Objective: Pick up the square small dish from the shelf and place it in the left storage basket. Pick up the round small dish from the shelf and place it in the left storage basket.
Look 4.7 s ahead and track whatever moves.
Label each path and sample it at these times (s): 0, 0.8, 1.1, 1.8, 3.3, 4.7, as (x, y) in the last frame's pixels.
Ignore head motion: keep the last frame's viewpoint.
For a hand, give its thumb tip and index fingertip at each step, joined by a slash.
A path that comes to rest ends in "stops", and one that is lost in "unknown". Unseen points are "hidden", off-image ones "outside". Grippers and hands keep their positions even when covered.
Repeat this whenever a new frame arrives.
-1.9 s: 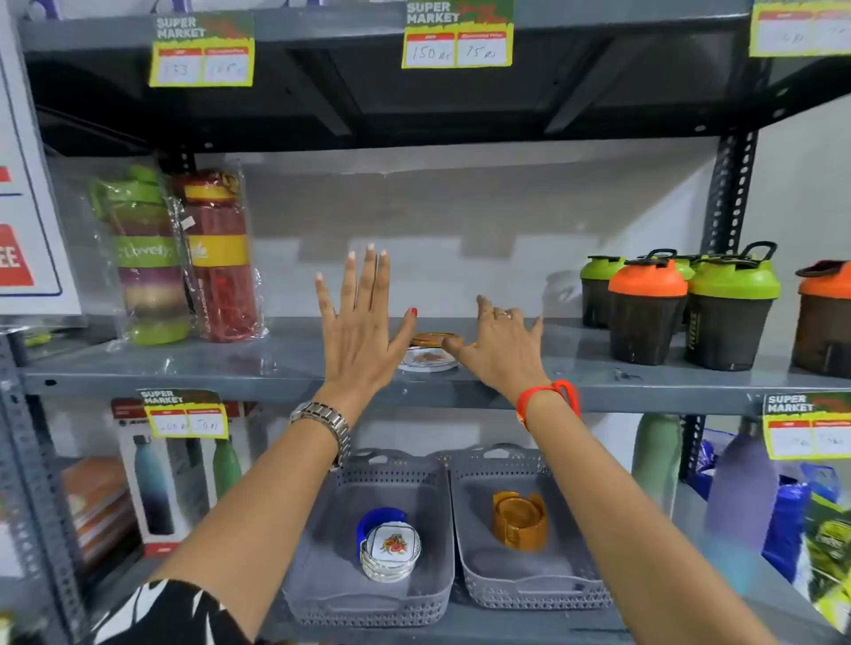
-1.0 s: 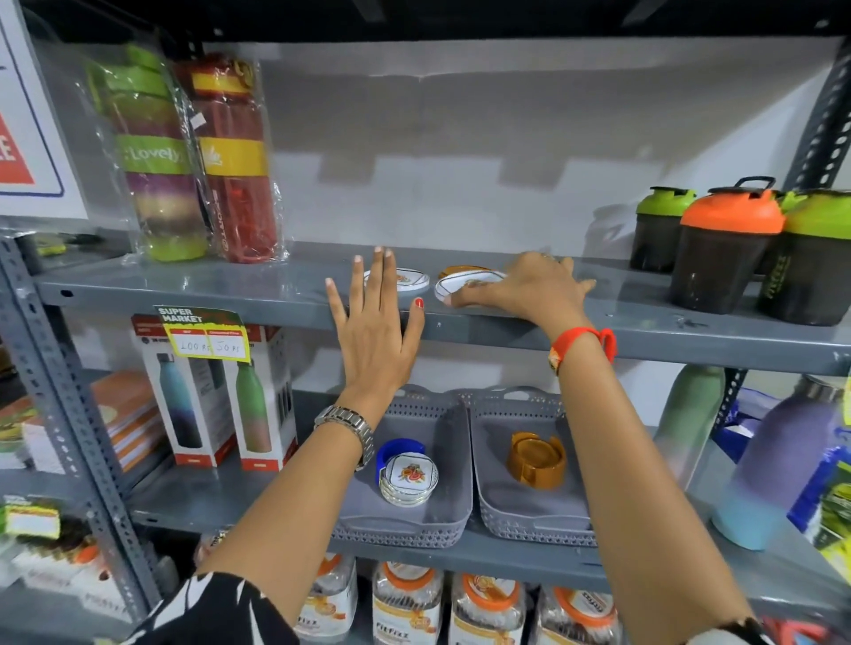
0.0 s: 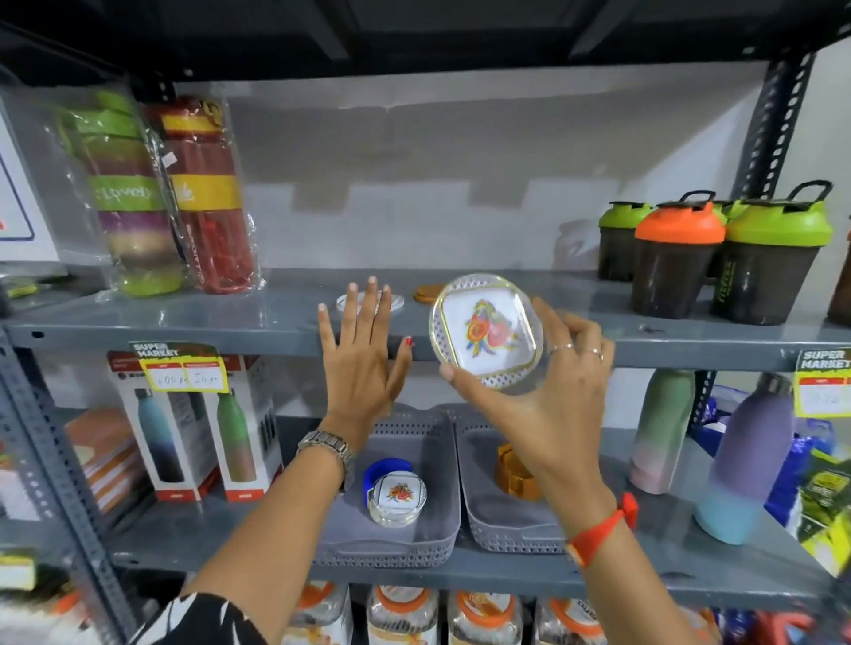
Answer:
white square-patterned floral dish: (487, 331) (396, 487) (387, 483) (391, 478) (391, 478) hidden
white round floral dish: (371, 303) (371, 303) (371, 303) (371, 303) (455, 324) (399, 480)
right hand: (449, 369)/(524, 300) (385, 505)/(420, 490) (370, 499)/(405, 490) (434, 268)/(433, 260) (443, 365)/(474, 310) (439, 376)/(439, 377)

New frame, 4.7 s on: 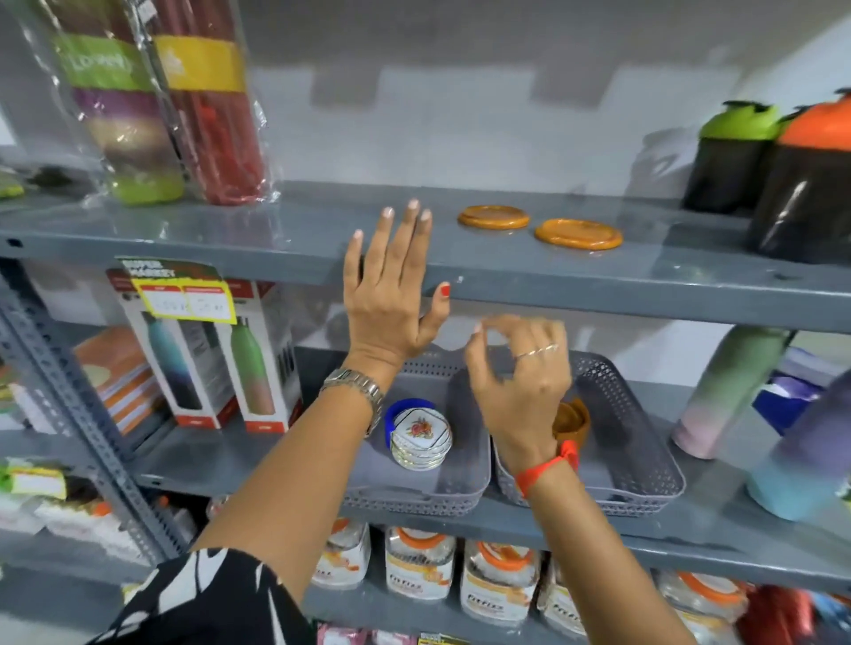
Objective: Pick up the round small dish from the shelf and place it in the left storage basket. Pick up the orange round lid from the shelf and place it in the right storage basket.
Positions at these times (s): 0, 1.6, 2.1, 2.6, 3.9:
orange round lid: (578, 234) (670, 202) (570, 406) (555, 412) (575, 409)
left hand: (440, 270)/(417, 210) (462, 277)/(436, 211) (493, 278)/(476, 218) stops
right hand: (488, 323)/(487, 324) (586, 250)/(749, 119) (537, 413)/(572, 398) (540, 416)/(570, 414) (463, 213)/(507, 207)

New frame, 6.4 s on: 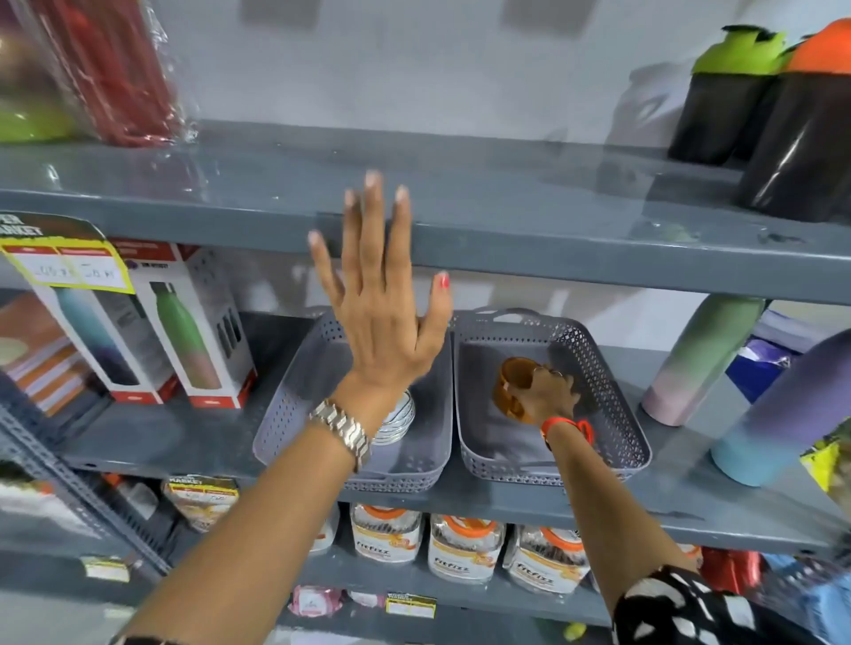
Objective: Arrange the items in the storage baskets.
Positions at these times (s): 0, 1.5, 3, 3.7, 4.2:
white round floral dish: (398, 408) (398, 408) (379, 397) stops
orange round holder with lids: (513, 394) (529, 404) stops
stack of white floral dishes: (394, 426) (394, 426) (375, 417) (377, 415) (382, 420)
left hand: (436, 264)/(398, 189) (505, 372)/(505, 381) (320, 351)/(355, 376) (321, 360)/(364, 385) (359, 363)/(347, 360)
right hand: (505, 387)/(528, 389) (562, 398)/(565, 400) (395, 379)/(401, 399) (409, 378)/(397, 395) (427, 375)/(449, 372)

